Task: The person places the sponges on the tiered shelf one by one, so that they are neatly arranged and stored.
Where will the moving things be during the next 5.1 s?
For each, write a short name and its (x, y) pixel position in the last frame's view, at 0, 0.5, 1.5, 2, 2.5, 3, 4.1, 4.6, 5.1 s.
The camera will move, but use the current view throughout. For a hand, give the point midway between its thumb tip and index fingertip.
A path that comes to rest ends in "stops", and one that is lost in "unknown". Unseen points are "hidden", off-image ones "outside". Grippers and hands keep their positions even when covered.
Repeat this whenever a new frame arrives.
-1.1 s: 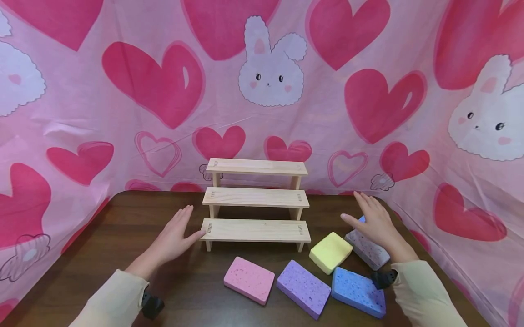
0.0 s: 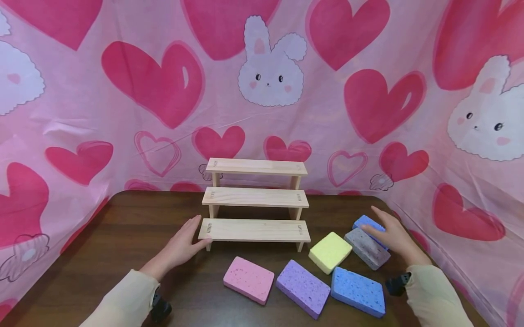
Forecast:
blue sponge: (373, 230) (373, 230) (374, 230) (374, 230) (374, 230) (374, 230) (377, 227) (375, 218) (370, 209)
right hand: (370, 217) (376, 226) (378, 238) (379, 239) (378, 238) (378, 239) (383, 235) (382, 224) (378, 213)

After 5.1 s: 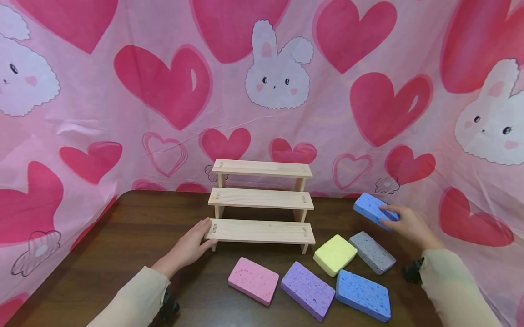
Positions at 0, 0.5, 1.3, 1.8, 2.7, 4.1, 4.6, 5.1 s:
blue sponge: (376, 211) (367, 199) (356, 182) (340, 172) (309, 159) (264, 158) (252, 166) (248, 170)
right hand: (383, 216) (375, 203) (363, 187) (347, 177) (315, 163) (269, 164) (256, 171) (251, 174)

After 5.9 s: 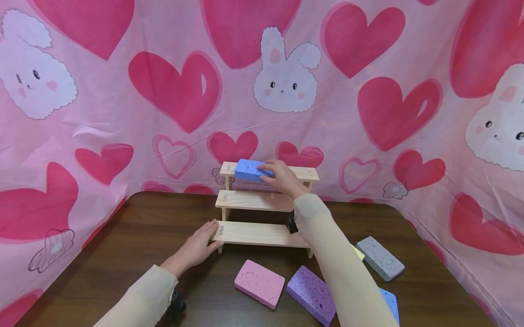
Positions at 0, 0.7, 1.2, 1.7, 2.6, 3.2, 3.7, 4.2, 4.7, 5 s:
right hand: (258, 174) (259, 171) (260, 171) (259, 171) (261, 168) (268, 162) (279, 166) (306, 180) (336, 193) (353, 203)

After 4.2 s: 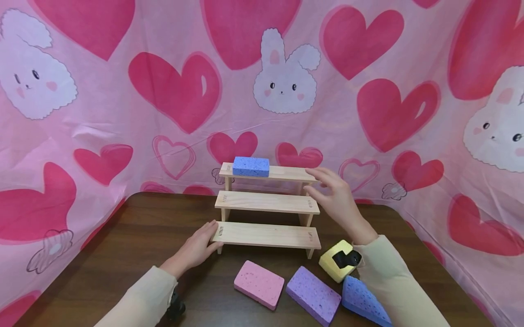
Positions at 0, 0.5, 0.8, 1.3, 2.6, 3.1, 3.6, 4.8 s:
right hand: (306, 181) (336, 194) (353, 203) (371, 219) (377, 256) (378, 265) (380, 267) (382, 258)

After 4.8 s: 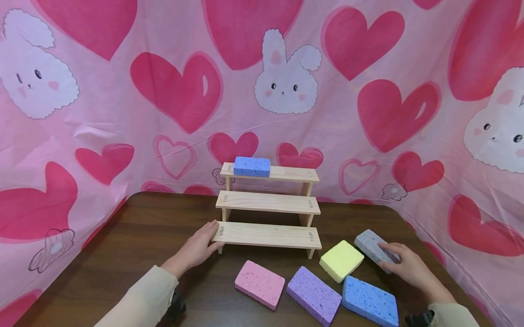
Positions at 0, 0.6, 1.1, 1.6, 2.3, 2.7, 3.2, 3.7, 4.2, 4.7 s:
gray sponge: (378, 251) (374, 238) (372, 228) (369, 222) (364, 210) (362, 204) (356, 193) (343, 183) (329, 172) (311, 171)
right hand: (382, 258) (379, 245) (378, 235) (375, 227) (369, 217) (368, 211) (361, 201) (348, 189) (334, 178) (316, 177)

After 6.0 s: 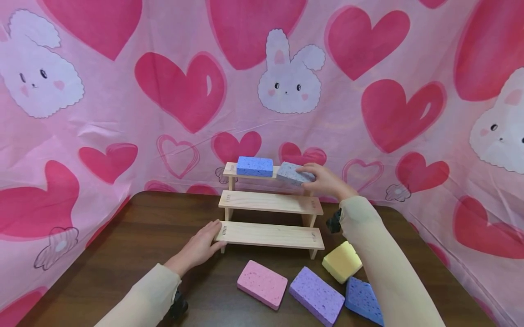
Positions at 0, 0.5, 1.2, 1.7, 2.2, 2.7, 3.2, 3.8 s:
right hand: (300, 179) (301, 179) (306, 173) (306, 173) (308, 173) (317, 171) (324, 177) (331, 189)

